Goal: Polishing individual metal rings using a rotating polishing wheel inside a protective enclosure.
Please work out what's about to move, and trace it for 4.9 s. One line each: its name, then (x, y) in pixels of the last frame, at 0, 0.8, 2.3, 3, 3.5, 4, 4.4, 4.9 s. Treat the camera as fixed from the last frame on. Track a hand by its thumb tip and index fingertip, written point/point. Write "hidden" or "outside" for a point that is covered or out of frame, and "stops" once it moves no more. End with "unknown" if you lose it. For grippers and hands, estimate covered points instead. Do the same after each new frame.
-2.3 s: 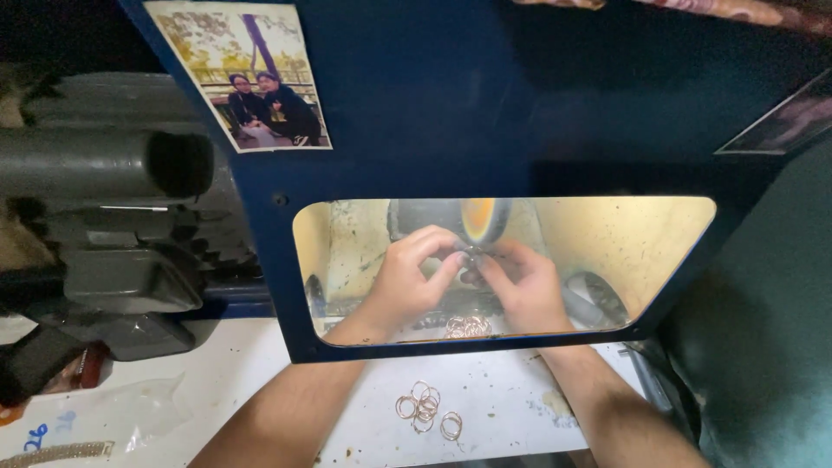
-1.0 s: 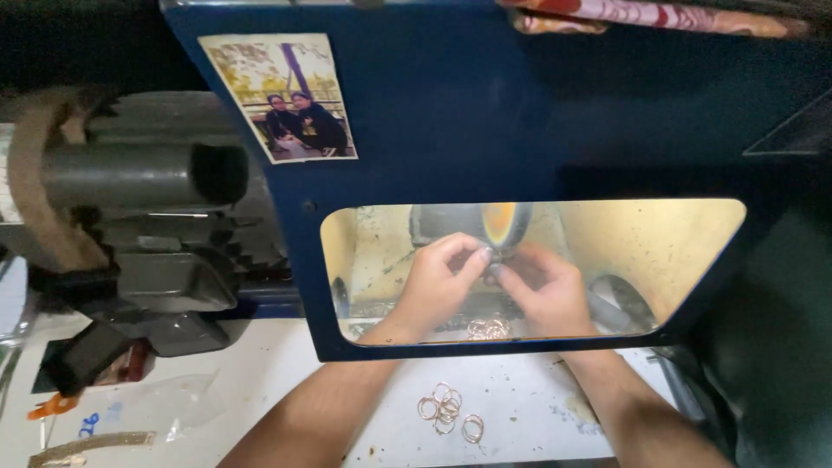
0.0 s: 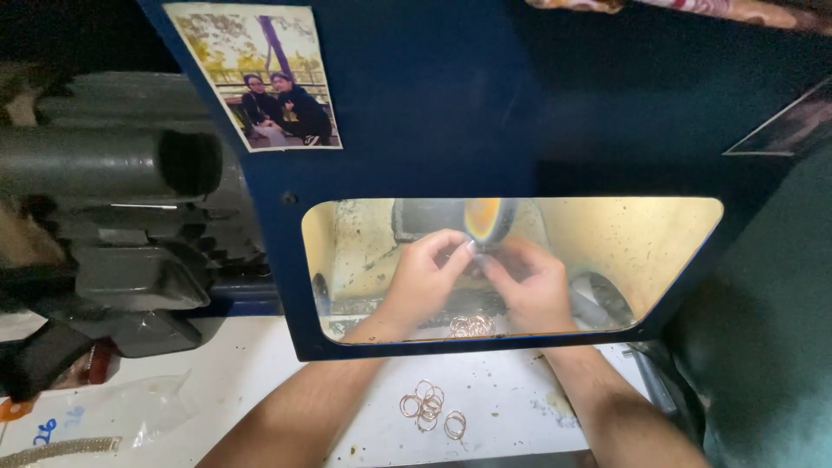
left hand: (474, 244)/(479, 248) (480, 263)/(478, 254) (478, 249)/(484, 258) (483, 250)/(480, 258) (477, 244)/(476, 254) (478, 261)/(480, 255) (476, 249)/(478, 251) (482, 247)/(481, 257)
right hand: (469, 261)/(480, 246) (484, 269)/(490, 262) (479, 255)/(489, 251) (475, 262)/(491, 261) (476, 255)/(482, 246) (479, 275)/(485, 264) (471, 270)/(477, 261) (474, 262)/(481, 254)

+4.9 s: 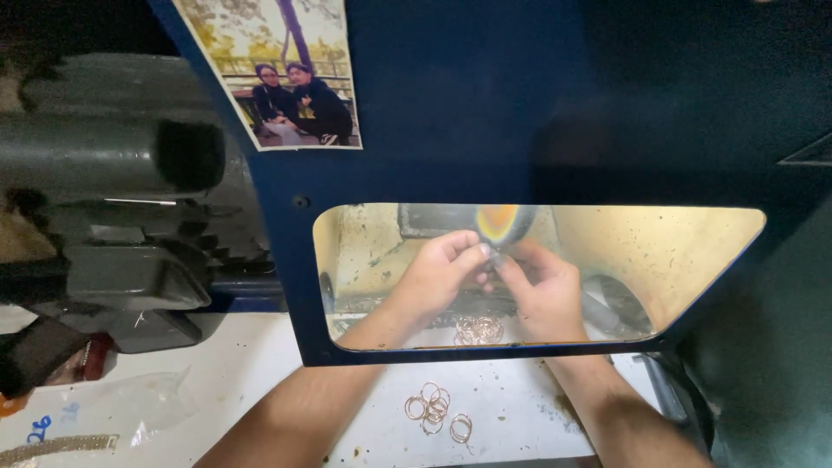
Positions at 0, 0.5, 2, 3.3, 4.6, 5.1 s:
rose-gold metal ring: (460, 428) (460, 428) (460, 428) (461, 414) (483, 257) (483, 257)
left hand: (494, 245)/(492, 255) (488, 243)/(489, 250) (455, 233)/(465, 239) (460, 241)/(468, 248) (476, 256)/(476, 253) (475, 249)/(482, 246)
right hand: (485, 261)/(491, 252) (484, 252)/(488, 250) (487, 309)/(472, 309) (467, 417)/(460, 400) (486, 263)/(488, 248) (479, 274)/(483, 256)

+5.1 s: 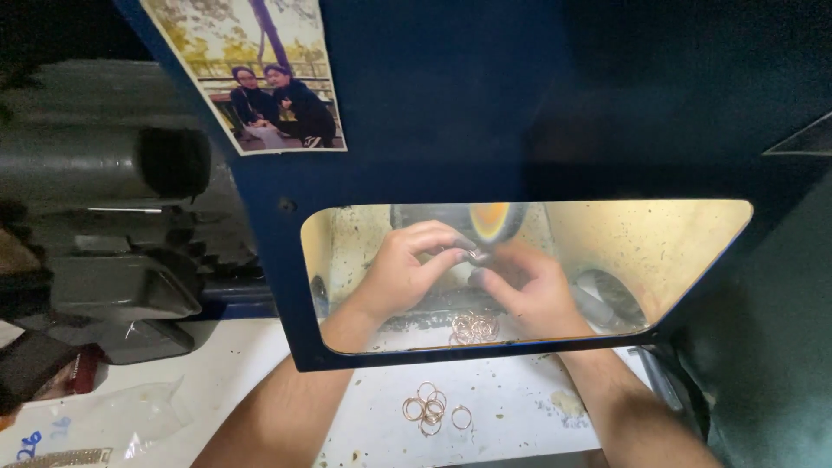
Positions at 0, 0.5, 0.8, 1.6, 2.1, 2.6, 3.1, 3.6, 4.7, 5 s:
rose-gold metal ring: (476, 256) (477, 261) (476, 252) (465, 244) (455, 236) (451, 229) (451, 228) (470, 250) (483, 247) (482, 251)
green polishing compound bar: hidden hidden hidden hidden (471, 266) (478, 258) (486, 256) hidden hidden hidden
left hand: (468, 248)/(475, 245) (469, 258)/(469, 254) (478, 260)/(474, 258) (466, 252)/(462, 254) (459, 243)/(451, 241) (458, 238)/(449, 240) (458, 235)/(450, 237) (466, 253)/(464, 259) (481, 250)/(473, 256) (484, 254)/(477, 260)
right hand: (473, 273)/(476, 255) (480, 258)/(482, 247) (485, 251)/(484, 239) (463, 256)/(467, 233) (486, 285)/(466, 253) (470, 263)/(473, 239) (478, 260)/(484, 225) (478, 263)/(474, 248) (485, 248)/(474, 246) (486, 254)/(476, 256)

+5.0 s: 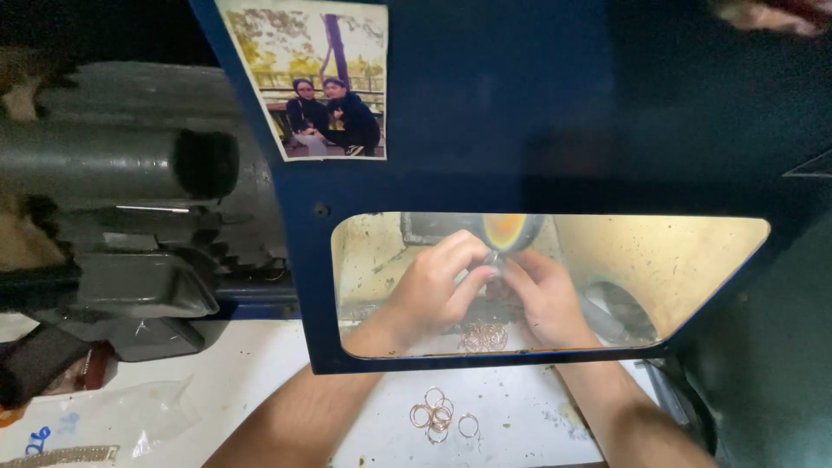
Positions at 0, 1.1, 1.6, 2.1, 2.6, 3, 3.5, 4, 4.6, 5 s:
left hand: (498, 264)/(491, 269) (492, 255)/(498, 264) (492, 258)/(496, 260) (491, 268)/(489, 263) (482, 251)/(489, 250) (490, 270)/(488, 266) (488, 273)/(485, 266) (486, 266)/(484, 264) (485, 263)/(486, 256) (494, 261)/(490, 253)
right hand: (497, 264)/(487, 266) (497, 251)/(489, 257) (493, 262)/(488, 260) (499, 272)/(501, 260) (494, 254)/(485, 250) (498, 264)/(498, 251) (493, 266)/(494, 260) (494, 257)/(490, 254) (492, 258)/(486, 255) (500, 259)/(494, 250)

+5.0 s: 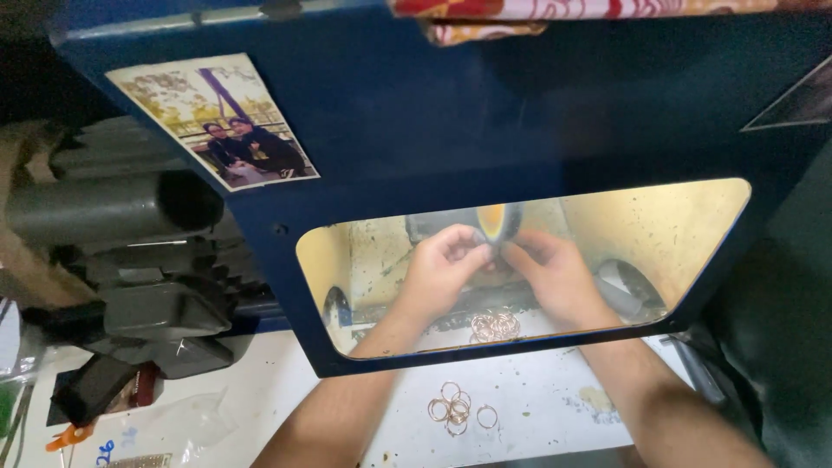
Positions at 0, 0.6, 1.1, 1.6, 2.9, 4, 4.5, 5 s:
rose-gold metal ring: (495, 248) (493, 249) (495, 251) (490, 249) (490, 274) (496, 248) (498, 248) (491, 253)
left hand: (494, 249)/(490, 242) (487, 247)/(490, 248) (490, 250)/(490, 247) (483, 252)/(486, 251) (485, 280)/(487, 286) (491, 249)/(495, 251) (490, 246)/(493, 250) (483, 257)/(479, 251)
right hand: (502, 247)/(496, 237) (503, 243)/(493, 237) (502, 246)/(492, 236) (500, 251)/(493, 247) (493, 279)/(497, 266) (500, 244)/(493, 240) (499, 247)/(493, 240) (494, 257)/(492, 246)

